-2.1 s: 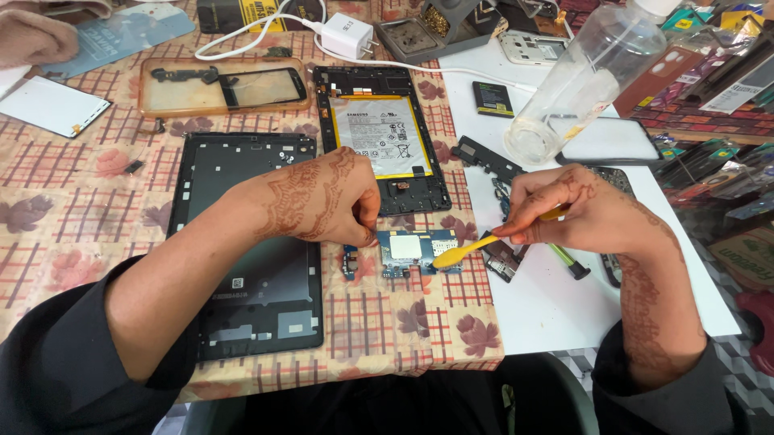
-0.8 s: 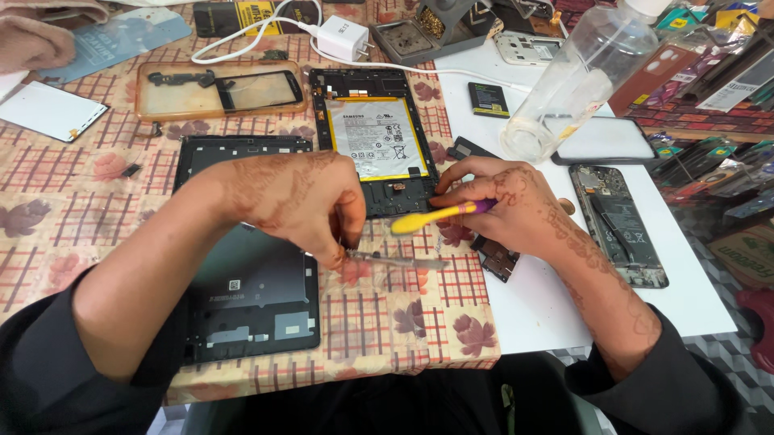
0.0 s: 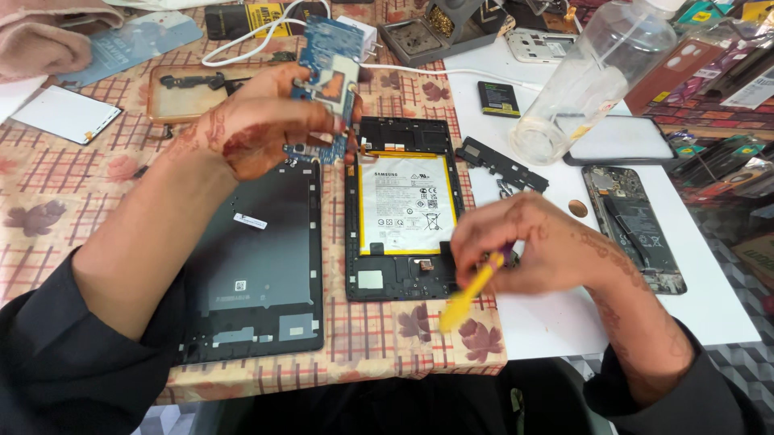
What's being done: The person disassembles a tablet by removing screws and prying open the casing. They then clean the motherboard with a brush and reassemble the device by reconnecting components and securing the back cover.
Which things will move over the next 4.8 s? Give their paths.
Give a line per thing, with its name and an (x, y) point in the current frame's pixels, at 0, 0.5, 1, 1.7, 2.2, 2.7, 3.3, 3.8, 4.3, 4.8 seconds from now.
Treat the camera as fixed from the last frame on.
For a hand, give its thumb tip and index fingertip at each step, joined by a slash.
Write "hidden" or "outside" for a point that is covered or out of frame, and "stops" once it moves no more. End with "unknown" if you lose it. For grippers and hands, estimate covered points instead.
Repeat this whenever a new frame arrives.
blue tablet motherboard: (327, 94) (305, 111) (305, 120) (326, 131) (329, 126) (324, 116) stops
yellow and purple toothbrush: (498, 259) (467, 210) (472, 236) (468, 175) (455, 172) (432, 159) (417, 159) (416, 151) (451, 161) (447, 165)
open tablet body with yellow-edged battery: (403, 205) (404, 210) (402, 252) stops
left hand: (334, 121)/(343, 89) (313, 80)/(329, 90) (325, 109)/(336, 93) (350, 208)/(343, 146) (353, 209)/(343, 142) (344, 217)/(338, 140) (339, 223)/(334, 134) stops
right hand: (480, 292)/(465, 279) (435, 259)/(417, 195) (433, 276)/(426, 219) (470, 185)/(444, 159) (466, 180)/(431, 157) (433, 171)/(411, 151) (419, 170)/(391, 154) (423, 158)/(399, 141) (452, 170)/(432, 155) (450, 174)/(430, 161)

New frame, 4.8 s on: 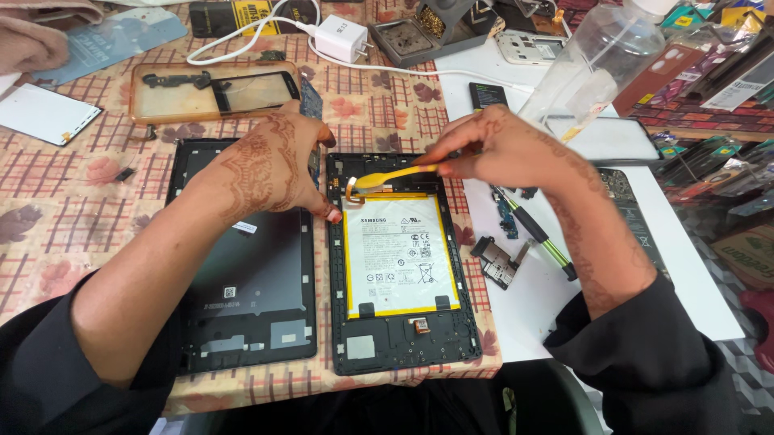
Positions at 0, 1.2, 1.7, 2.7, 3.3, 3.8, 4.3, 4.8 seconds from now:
blue tablet motherboard: (312, 115) (312, 116) (325, 127) (326, 127) (316, 122) stops
yellow and purple toothbrush: (438, 167) (453, 148) (445, 154) (517, 184) (512, 177) (446, 174) (475, 169) (458, 175)
left hand: (332, 226)/(323, 140) (334, 224)/(320, 145) (341, 224)/(331, 158) (348, 229)/(334, 152) (347, 218)/(323, 149) stops
right hand: (441, 176)/(420, 164) (454, 156)/(435, 140) (444, 161)/(426, 145) (525, 196)/(511, 184) (526, 181)/(500, 174) (454, 180)/(438, 168) (481, 177)/(461, 169) (463, 180)/(441, 172)

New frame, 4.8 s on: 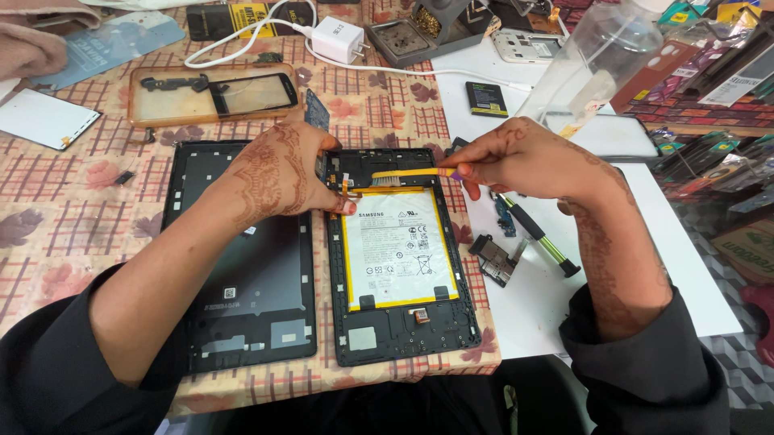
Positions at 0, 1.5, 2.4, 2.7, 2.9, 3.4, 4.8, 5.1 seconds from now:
yellow and purple toothbrush: (457, 173) (404, 154) (426, 164) (440, 156) (453, 161) (468, 160) (481, 165) (496, 142)
right hand: (462, 178)/(441, 170) (412, 163)/(390, 143) (427, 170)/(407, 158) (444, 161)/(429, 147) (459, 166)/(435, 150) (473, 166)/(453, 148) (488, 173)/(467, 158) (505, 149)/(490, 129)

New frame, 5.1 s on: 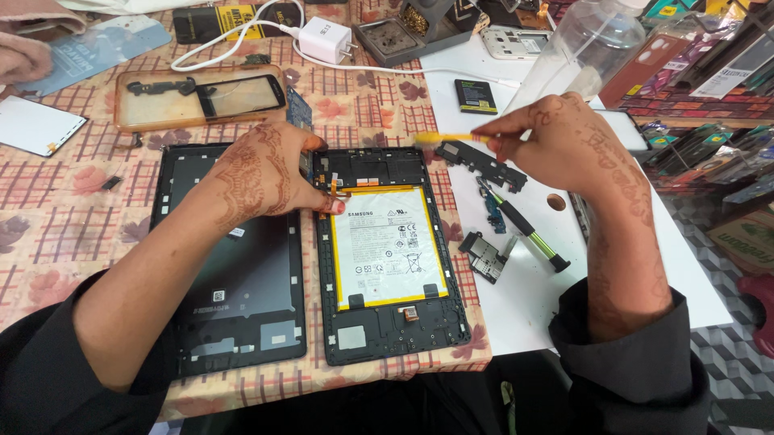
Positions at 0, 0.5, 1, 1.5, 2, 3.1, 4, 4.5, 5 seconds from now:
blue tablet motherboard: (300, 120) (308, 115) (330, 115) (364, 133) (366, 151) (367, 164) stops
yellow and purple toothbrush: (490, 139) (458, 131) (452, 126) (458, 135) stops
left hand: (339, 217)/(310, 147) (315, 132)/(310, 35) (320, 112)/(314, 60) (338, 138)/(329, 83) (315, 140)/(314, 129) (309, 150)/(312, 136) (312, 156)/(310, 143) (317, 154)/(318, 143) (326, 154)/(326, 141)
right hand: (498, 145)/(483, 126) (460, 141)/(457, 118) (447, 132)/(451, 114) (403, 131)/(388, 101) (401, 150)/(390, 122) (403, 156)/(393, 138) (401, 160)/(389, 142) (399, 161)/(394, 143) (410, 162)/(405, 145)

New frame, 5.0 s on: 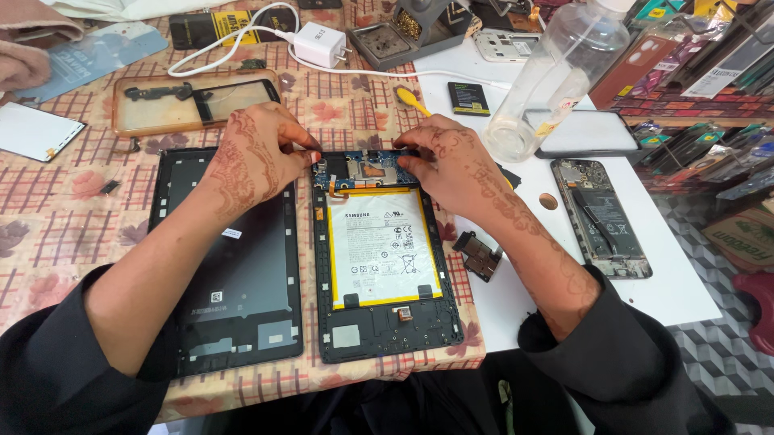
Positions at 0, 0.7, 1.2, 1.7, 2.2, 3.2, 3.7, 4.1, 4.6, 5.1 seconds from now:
left hand: (321, 156)/(322, 144) (325, 184)/(318, 146) (331, 164)/(324, 135) (315, 172)/(350, 160) (315, 180)/(351, 167) (322, 173)/(357, 168) (325, 166)/(366, 165) (316, 169)/(357, 175) (317, 178)/(355, 182) (325, 201)/(354, 187)
right hand: (405, 164)/(399, 147) (406, 188)/(395, 147) (403, 175)/(396, 145) (403, 169)/(386, 158) (403, 174)/(375, 178) (415, 179)/(376, 183) (405, 179)/(386, 184) (406, 177)/(378, 175) (409, 183)/(374, 184) (406, 186)/(373, 185)

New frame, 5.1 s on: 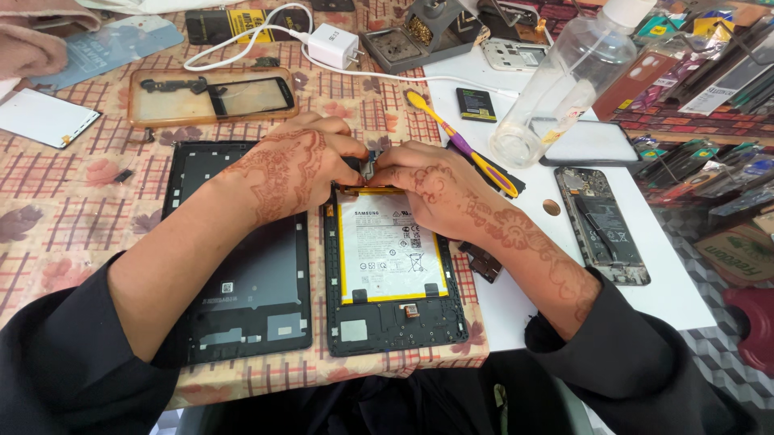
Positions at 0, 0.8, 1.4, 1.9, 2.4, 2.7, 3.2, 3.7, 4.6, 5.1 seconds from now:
open tablet body with yellow-edged battery: (392, 247) (392, 247) (392, 247) (392, 247) (392, 247) (392, 247) (397, 251) (396, 254) (397, 253) (409, 248)
left hand: (326, 201)/(355, 188) (332, 198)/(354, 194) (323, 200)/(354, 197) (318, 161)/(354, 156) (335, 184)/(350, 142) (331, 200)/(353, 147) (347, 187)/(355, 134) (339, 207)/(357, 145) (327, 194)/(296, 152) (346, 173)/(357, 119)
right hand: (407, 189)/(375, 186) (414, 188)/(383, 186) (421, 190)/(379, 191) (413, 186)/(378, 188) (365, 177)/(364, 136) (360, 176)/(365, 149) (357, 185)/(360, 147) (364, 158)/(366, 143) (354, 144)/(370, 136) (359, 126)/(377, 127)

